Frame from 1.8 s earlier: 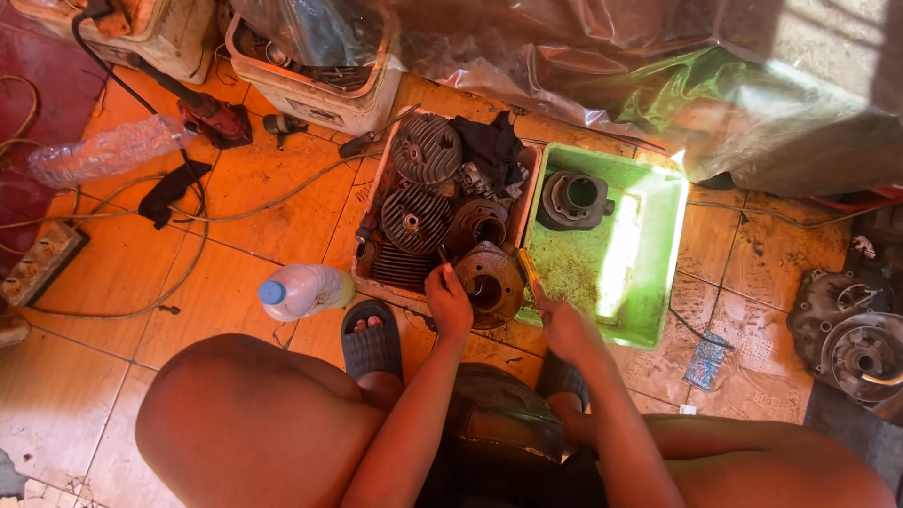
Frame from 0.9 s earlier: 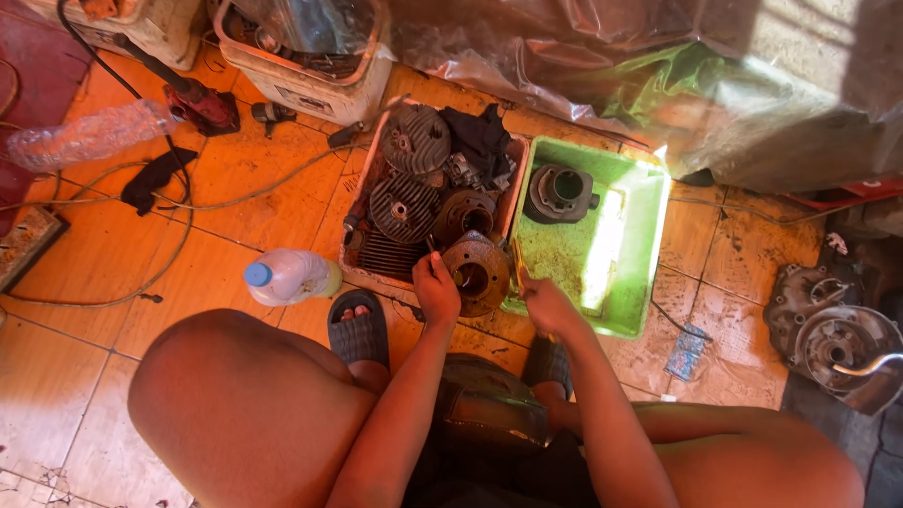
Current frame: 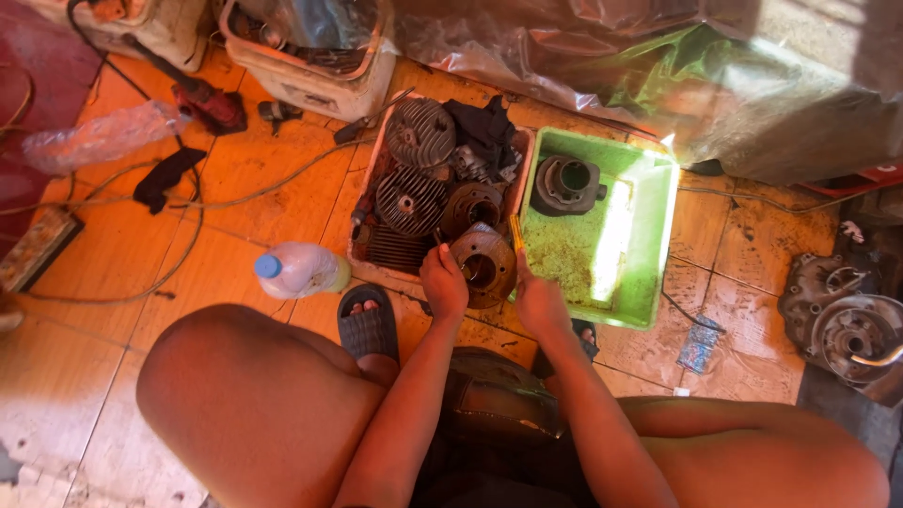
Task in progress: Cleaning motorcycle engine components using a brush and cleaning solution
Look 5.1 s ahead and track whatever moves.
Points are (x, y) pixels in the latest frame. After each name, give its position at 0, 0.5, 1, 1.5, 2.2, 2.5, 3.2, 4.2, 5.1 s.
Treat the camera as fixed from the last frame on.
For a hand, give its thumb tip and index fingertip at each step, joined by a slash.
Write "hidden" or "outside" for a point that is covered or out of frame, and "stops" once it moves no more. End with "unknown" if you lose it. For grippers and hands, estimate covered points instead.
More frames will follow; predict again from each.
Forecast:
yellow-handled cleaning tool: (519, 247) (518, 251) (527, 263) (528, 273) (463, 267) (453, 291) (473, 253) (466, 258) (484, 283)
left hand: (442, 246)/(445, 251) (445, 244)/(445, 251) (444, 244)/(446, 248) (444, 245)/(446, 245) (402, 238)/(435, 234) (407, 236)/(434, 235) (357, 218)/(390, 193) (466, 230)/(454, 229) (464, 225)/(460, 240)
right hand: (522, 287)/(519, 253) (526, 282)/(516, 261) (529, 297)/(520, 283) (536, 302)/(532, 289) (479, 311)/(468, 293) (473, 331)/(460, 313) (483, 297)/(480, 254) (468, 294)/(468, 263) (481, 127)/(482, 118)

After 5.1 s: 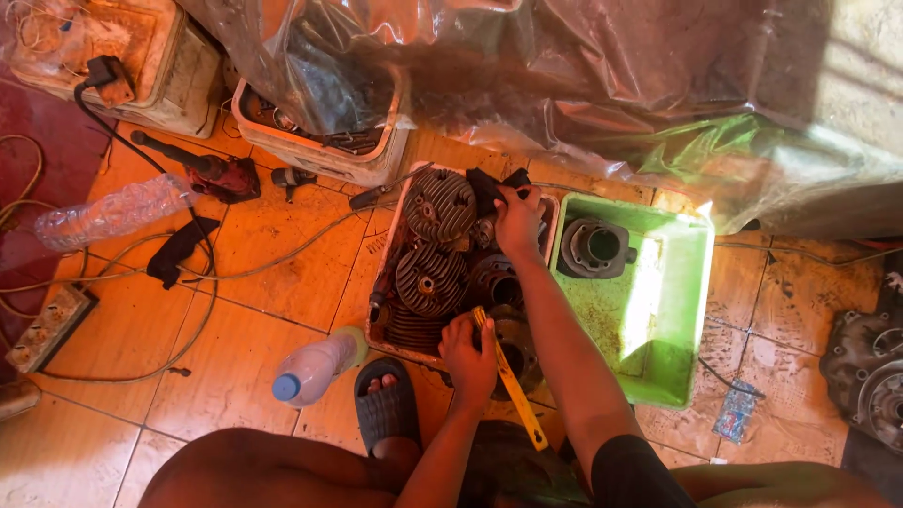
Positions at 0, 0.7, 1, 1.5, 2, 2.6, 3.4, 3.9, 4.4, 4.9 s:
yellow-handled cleaning tool: (511, 381) (511, 378) (512, 378) (513, 379) (510, 370) (511, 370) (503, 370) (500, 369) (499, 364) (500, 359)
black rag: (497, 189) (521, 247) (531, 282) (499, 306) (555, 285) (531, 261) (518, 228) stops
left hand: (489, 319)/(483, 329) (483, 320)/(479, 328) (482, 320)/(479, 328) (483, 327)/(477, 324) (480, 318)/(476, 324) (479, 315)/(476, 323) (483, 317)/(473, 323) (482, 320)/(474, 324) (481, 316)/(470, 320) (480, 305)/(468, 307)
right hand: (502, 199)/(503, 188) (528, 243)/(533, 230) (569, 251)/(543, 251) (500, 327)/(514, 326) (583, 287)/(597, 258) (570, 236)/(565, 235) (551, 335)/(546, 312) (547, 384)/(535, 360) outside outside

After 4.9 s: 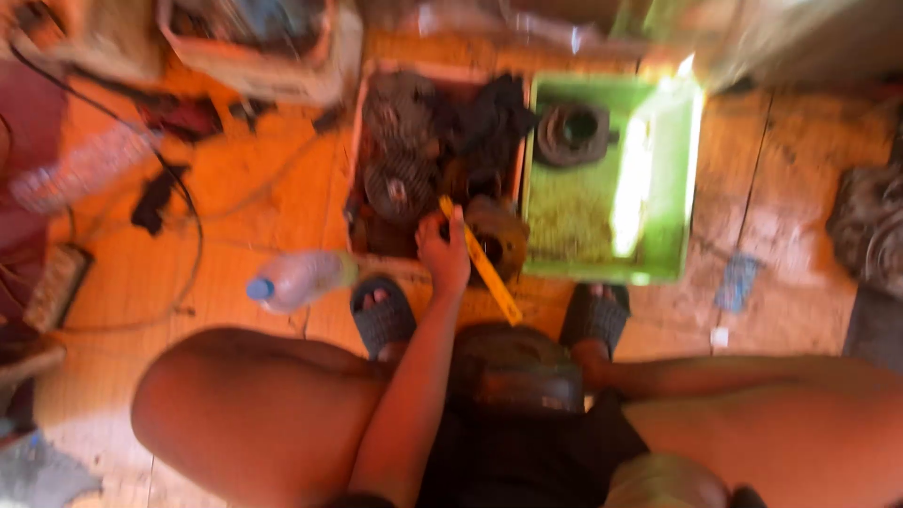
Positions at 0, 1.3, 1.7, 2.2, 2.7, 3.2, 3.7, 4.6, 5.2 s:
yellow-handled cleaning tool: (483, 264) (473, 255) (481, 257) (483, 256) (489, 256) (479, 294) (506, 305) (501, 305) (518, 266)
rusty engine cylinder block: (494, 241) (494, 241) (494, 241) (494, 241) (494, 241) (488, 261) stops
left hand: (455, 210)/(447, 218) (457, 218)/(454, 231) (410, 225)/(443, 217) (400, 235)/(437, 227) (430, 229)/(436, 244) (435, 246)/(454, 242) (467, 256)/(456, 235) stops
right hand: (508, 411)/(498, 401) (473, 274)/(493, 231) (498, 317)/(493, 290) (497, 306)/(492, 257) (511, 300)/(494, 251) (512, 331)/(488, 288) (540, 329)/(510, 304) (539, 315)/(512, 306) (528, 304)/(524, 262)

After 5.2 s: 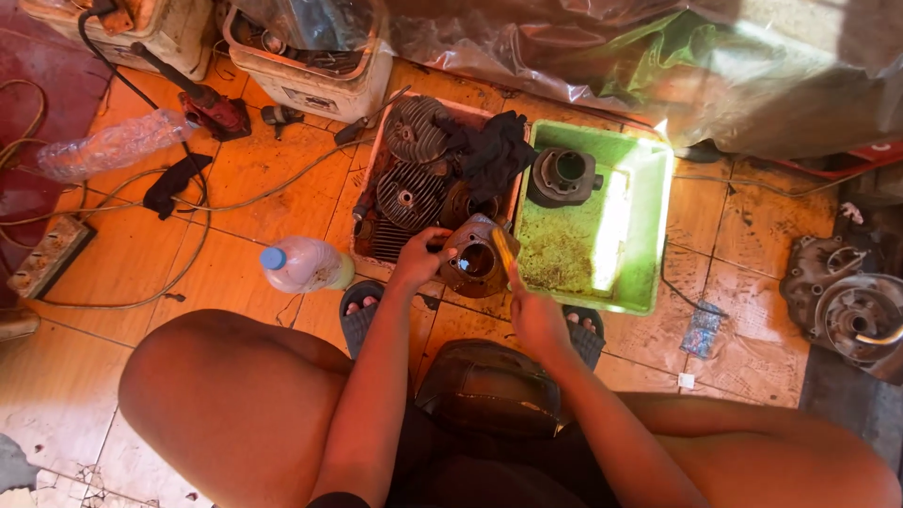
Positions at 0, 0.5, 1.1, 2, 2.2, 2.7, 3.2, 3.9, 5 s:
yellow-handled cleaning tool: (508, 262) (502, 282) (472, 254) (503, 301) (489, 299) (486, 304) (513, 278) (497, 238) (501, 221)
left hand: (457, 251)/(450, 232) (456, 248)/(447, 233) (430, 221)/(441, 230) (455, 250)/(446, 232) (457, 252)/(449, 229) (457, 252)/(452, 230) (461, 251)/(453, 230) (476, 246)/(456, 223) (513, 274)/(454, 217)
right hand: (515, 298)/(514, 260) (523, 323)/(509, 282) (486, 300)/(472, 271) (537, 323)/(507, 306) (518, 319)/(503, 314) (514, 321)/(521, 322) (524, 310)/(515, 283) (512, 285)/(491, 247) (522, 242)/(499, 227)

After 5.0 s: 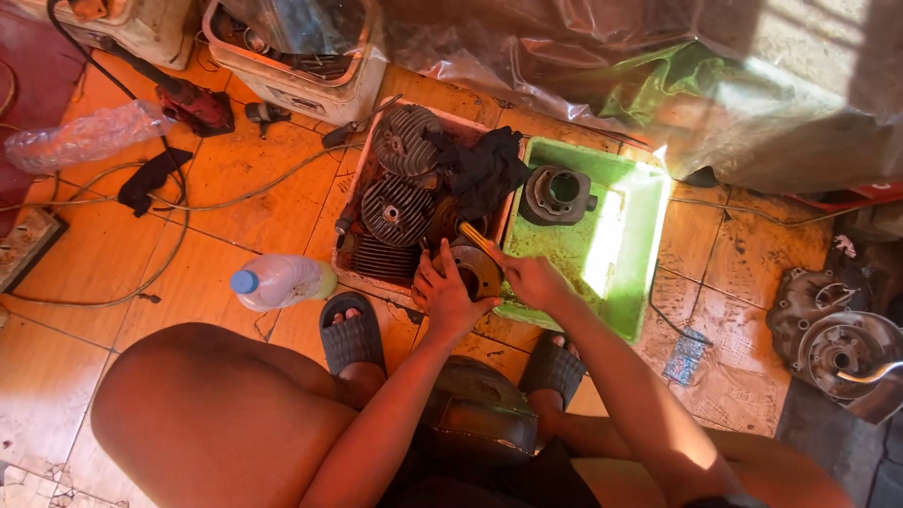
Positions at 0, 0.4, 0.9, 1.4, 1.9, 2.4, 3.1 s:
yellow-handled cleaning tool: (490, 247) (524, 269) (466, 236) (506, 270) (513, 295) (447, 275) (448, 309)
left hand: (498, 303)/(441, 242) (500, 300)/(434, 241) (500, 301)/(433, 242) (499, 301)/(434, 243) (460, 276)/(432, 246) (387, 261)/(410, 251) (374, 280)/(374, 271)
right hand: (509, 271)/(487, 253) (545, 291)/(529, 285) (487, 246)/(475, 244) (517, 301)/(508, 281) (515, 326)/(511, 315) (468, 321)/(458, 288) (472, 360)/(477, 355)

